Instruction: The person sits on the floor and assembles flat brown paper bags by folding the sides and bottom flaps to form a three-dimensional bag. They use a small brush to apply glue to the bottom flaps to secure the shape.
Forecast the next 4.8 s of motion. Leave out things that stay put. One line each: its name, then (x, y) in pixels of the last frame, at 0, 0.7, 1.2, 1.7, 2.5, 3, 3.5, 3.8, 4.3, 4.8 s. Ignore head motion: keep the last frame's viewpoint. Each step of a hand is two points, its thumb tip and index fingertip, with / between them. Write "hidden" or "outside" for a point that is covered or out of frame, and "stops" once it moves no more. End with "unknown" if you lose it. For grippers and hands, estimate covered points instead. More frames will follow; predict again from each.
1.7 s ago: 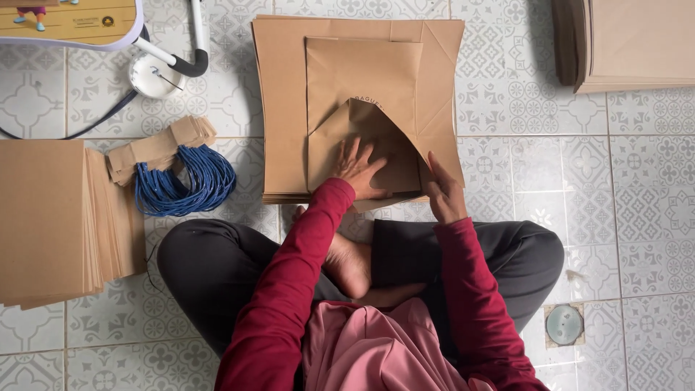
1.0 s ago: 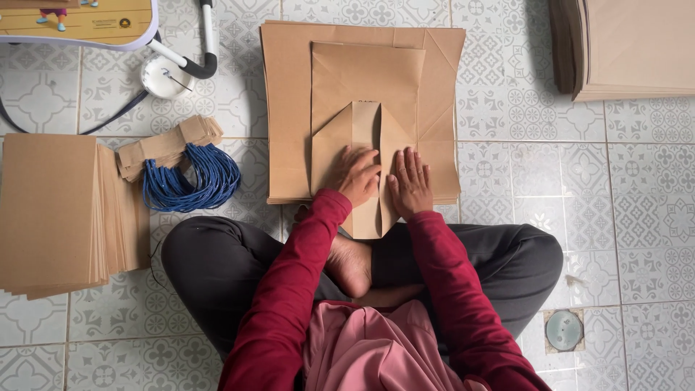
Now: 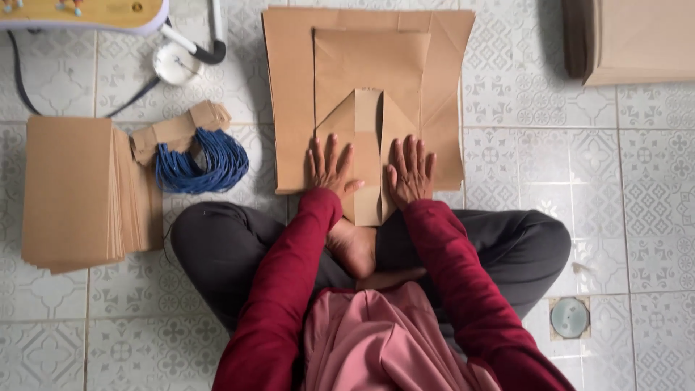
partly folded brown paper bag: (369, 119) (371, 122) (372, 119) (397, 99) (398, 107) (367, 127) (369, 112) stops
small white glue cup: (177, 63) (177, 63) (177, 63) (177, 63) (203, 82) (398, 88) (489, 133) (485, 139) stops
small thin glue brush: (187, 67) (187, 67) (187, 67) (187, 67) (210, 85) (405, 92) (499, 137) (492, 137) (487, 148) (478, 155)
left hand: (362, 182)/(351, 145) (362, 186)/(352, 146) (361, 186)/(352, 143) (359, 195)/(352, 192) (357, 184)/(343, 154) (364, 191)/(352, 148) (362, 170)/(350, 143) (361, 168)/(348, 139) (361, 165)/(347, 137) (354, 162)/(341, 137)
right hand: (388, 167)/(397, 141) (372, 187)/(361, 149) (368, 178)/(364, 142) (223, 76)/(227, 76) (231, 84)/(228, 90) (425, 97)/(419, 107) (505, 147)/(499, 147) (497, 149)/(508, 149) (493, 158)/(495, 158) (489, 165)/(491, 169)

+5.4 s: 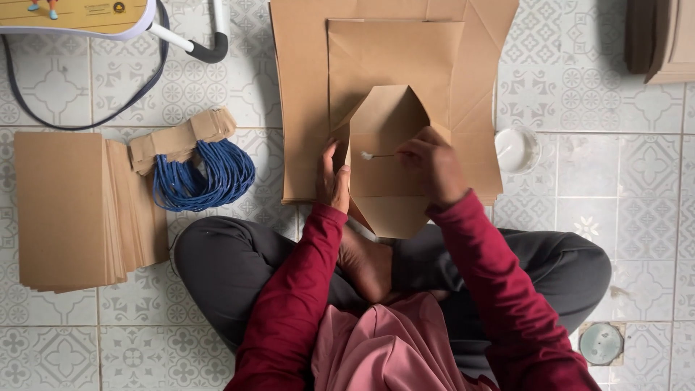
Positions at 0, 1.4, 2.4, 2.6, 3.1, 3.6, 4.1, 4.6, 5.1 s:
small thin glue brush: (382, 155) (409, 163) (405, 145) (438, 147) (431, 167) (528, 139) (521, 160) (507, 167) (427, 137)
left hand: (345, 167)/(338, 142) (369, 176)/(363, 148) (372, 176)/(364, 149) (370, 176)/(363, 148) (372, 158)/(367, 129) (365, 172)/(363, 146) stops
right hand: (401, 154)/(398, 148) (422, 165)/(422, 169) (402, 133)/(406, 129) (458, 130)/(447, 137) (446, 152)/(435, 159) (540, 146)/(548, 142) (531, 168)/(531, 165) (518, 176)/(519, 174) (441, 147)/(444, 142)

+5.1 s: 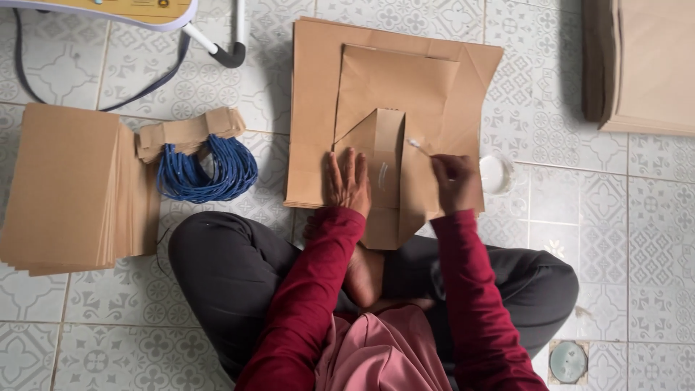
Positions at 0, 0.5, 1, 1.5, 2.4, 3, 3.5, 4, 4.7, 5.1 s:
small thin glue brush: (422, 150) (377, 129) (358, 148) (382, 126) (387, 120) (394, 120) (399, 119) (411, 124) (434, 148) (426, 133)
right hand: (433, 161)/(436, 157) (387, 139)/(388, 138) (366, 153)/(367, 152) (391, 135)/(393, 136) (396, 127)/(397, 127) (402, 128)/(402, 123) (403, 129)/(401, 126) (418, 133)/(418, 128) (446, 153)/(444, 148) (437, 137)/(436, 134)

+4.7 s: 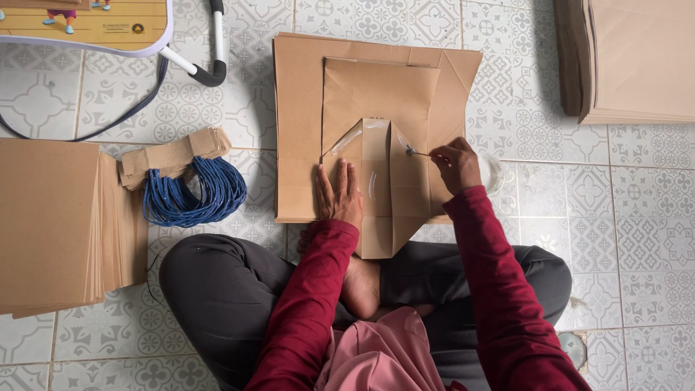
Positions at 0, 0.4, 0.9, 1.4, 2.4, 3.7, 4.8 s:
small thin glue brush: (420, 153) (412, 139) (417, 147) (442, 215) (420, 240) (419, 244) (421, 233)
right hand: (433, 157)/(431, 153) (422, 142)/(421, 139) (429, 150)/(428, 147) (456, 226)/(455, 221) (435, 248)/(432, 244) (432, 253)/(431, 248) (435, 242)/(434, 238)

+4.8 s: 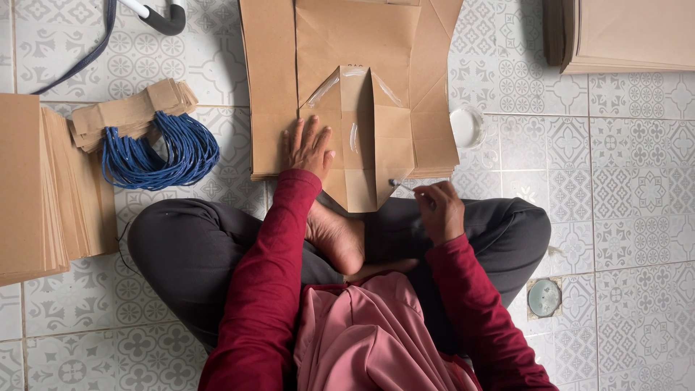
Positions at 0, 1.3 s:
small thin glue brush: (403, 186) (368, 213)
right hand: (417, 194)/(416, 190) (381, 226)/(378, 227)

